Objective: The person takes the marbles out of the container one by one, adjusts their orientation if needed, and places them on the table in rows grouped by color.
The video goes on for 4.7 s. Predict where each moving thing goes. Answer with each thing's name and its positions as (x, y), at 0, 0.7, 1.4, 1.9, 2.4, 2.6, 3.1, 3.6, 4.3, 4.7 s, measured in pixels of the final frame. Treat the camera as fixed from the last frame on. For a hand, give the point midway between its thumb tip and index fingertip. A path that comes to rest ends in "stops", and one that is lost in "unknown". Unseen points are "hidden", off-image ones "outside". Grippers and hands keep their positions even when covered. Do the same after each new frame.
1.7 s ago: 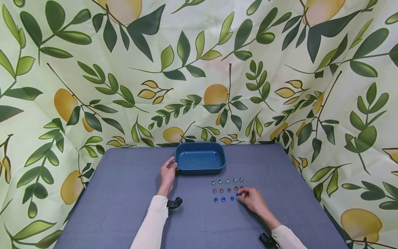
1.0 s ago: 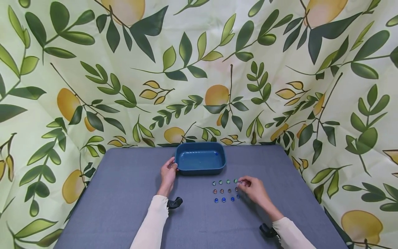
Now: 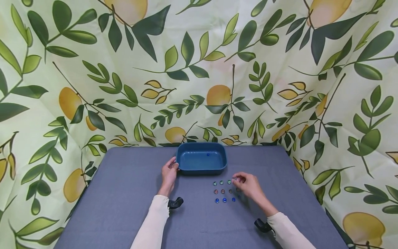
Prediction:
blue glass marble: (233, 180) (217, 162) (202, 157) (199, 159) (200, 156) (200, 156) (201, 156) (201, 156) (195, 161) (195, 161)
right hand: (235, 181) (217, 163) (201, 158) stops

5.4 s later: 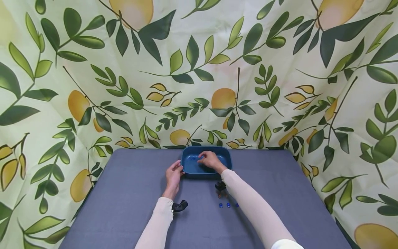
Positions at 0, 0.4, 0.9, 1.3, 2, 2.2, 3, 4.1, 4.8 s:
blue glass marble: hidden hidden hidden hidden hidden (205, 157) (217, 164) (244, 181) (252, 195)
right hand: (200, 161) (204, 158) (206, 160) (207, 160) (206, 157) (207, 157) (218, 165) (247, 185) (255, 200)

